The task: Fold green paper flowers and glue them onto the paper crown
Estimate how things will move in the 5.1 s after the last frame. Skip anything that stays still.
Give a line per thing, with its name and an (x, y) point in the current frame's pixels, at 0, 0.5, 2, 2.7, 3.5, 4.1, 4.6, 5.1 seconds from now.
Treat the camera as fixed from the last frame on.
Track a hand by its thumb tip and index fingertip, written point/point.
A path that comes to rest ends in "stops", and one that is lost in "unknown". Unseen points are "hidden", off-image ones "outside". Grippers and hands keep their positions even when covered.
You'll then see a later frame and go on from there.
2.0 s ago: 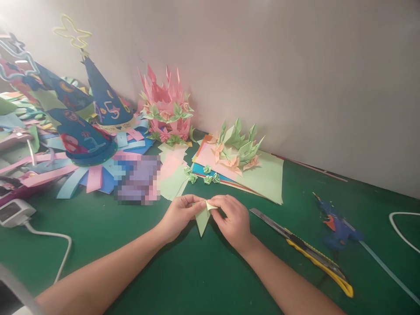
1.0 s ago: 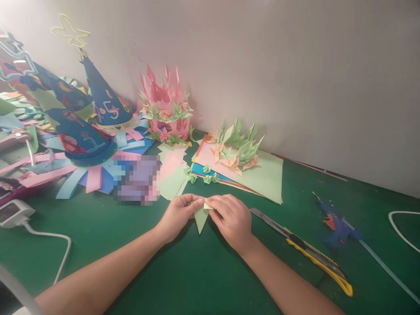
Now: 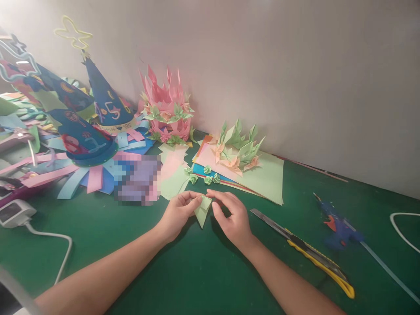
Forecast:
left hand: (203, 196)/(205, 199) (205, 199)/(207, 198) (205, 199)/(204, 198) (204, 198)/(202, 200) (207, 206)/(202, 207) stops
right hand: (215, 204)/(207, 193) (212, 201)/(211, 205) (211, 202)/(208, 205) (210, 205)/(208, 205) (211, 200)/(213, 211) (212, 199)/(213, 209) (214, 204)/(206, 194) (215, 203)/(207, 199)

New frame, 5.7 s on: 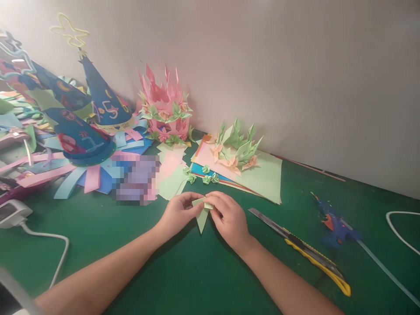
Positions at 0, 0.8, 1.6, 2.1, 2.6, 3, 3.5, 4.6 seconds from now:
right hand: (215, 205)/(202, 204) (215, 204)/(205, 203) (207, 204)/(203, 196) (207, 204)/(205, 196) (207, 203)/(206, 198) (208, 204)/(209, 191) (210, 205)/(207, 208) (213, 202)/(209, 194)

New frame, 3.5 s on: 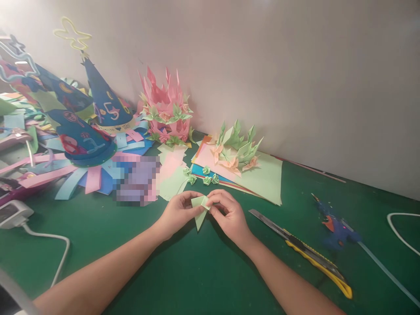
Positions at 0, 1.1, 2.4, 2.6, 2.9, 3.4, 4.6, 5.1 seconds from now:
folded light green paper: (200, 210) (201, 209) (205, 218) (207, 219) (207, 215) (205, 207) (205, 211) (201, 202)
left hand: (206, 206)/(203, 199) (204, 200)/(203, 199) (206, 205)/(203, 207) (207, 207)/(204, 208) (204, 203)/(199, 204) (203, 198)/(199, 200) (205, 204)/(203, 205) (199, 195)/(198, 195)
right hand: (211, 206)/(208, 209) (213, 203)/(209, 195) (211, 203)/(209, 210) (211, 203)/(210, 210) (210, 203)/(207, 203) (210, 203)/(208, 203) (210, 206)/(209, 203) (215, 202)/(213, 200)

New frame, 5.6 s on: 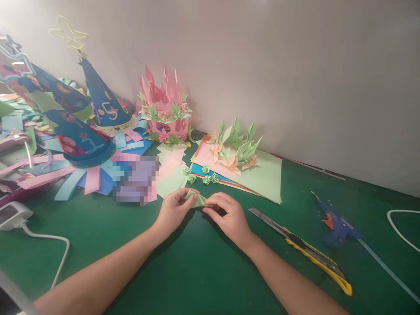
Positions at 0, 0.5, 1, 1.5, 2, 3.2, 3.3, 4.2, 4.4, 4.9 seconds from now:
left hand: (196, 196)/(198, 196) (197, 196)/(192, 191) (200, 202)/(201, 201) (203, 200)/(206, 200) (206, 203)/(205, 201) (203, 206)/(201, 193) (203, 205)/(200, 194) (201, 210)/(205, 200) (200, 211)/(205, 201) (202, 205)/(206, 200)

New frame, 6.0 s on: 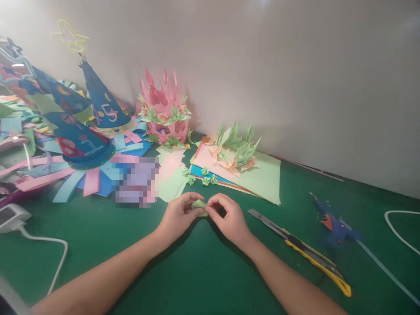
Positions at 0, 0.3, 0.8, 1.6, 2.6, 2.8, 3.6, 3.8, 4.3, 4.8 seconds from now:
folded light green paper: (200, 207) (199, 205) (199, 206) (204, 223) (202, 206) (203, 212) (197, 199) (197, 200) stops
left hand: (203, 209)/(203, 202) (204, 206)/(202, 205) (204, 208)/(200, 204) (205, 214)/(200, 214) (205, 205)/(199, 202) (207, 212)/(199, 208) (199, 196)/(192, 197) (200, 197)/(194, 197) (201, 200)/(195, 196) (201, 199)/(197, 201)
right hand: (209, 207)/(209, 211) (207, 206)/(207, 204) (206, 207)/(210, 210) (207, 209)/(210, 215) (208, 205)/(209, 208) (209, 207)/(209, 211) (204, 212)/(203, 204) (203, 211)/(203, 203) (207, 206)/(204, 202) (208, 206)/(203, 205)

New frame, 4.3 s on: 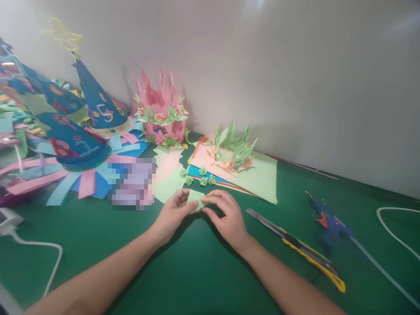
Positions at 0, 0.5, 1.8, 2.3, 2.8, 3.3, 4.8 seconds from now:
folded light green paper: (196, 200) (195, 203) (198, 210) (197, 205) stops
left hand: (198, 201)/(193, 196) (199, 200)/(195, 202) (204, 208)/(200, 202) (203, 205)/(198, 201) (203, 205)/(198, 201) (204, 206)/(199, 201) (200, 203)/(193, 195)
right hand: (205, 207)/(202, 202) (205, 207)/(201, 206) (208, 206)/(209, 208) (204, 206)/(205, 204) (204, 207)/(205, 206) (205, 205)/(207, 208) (205, 208)/(202, 202)

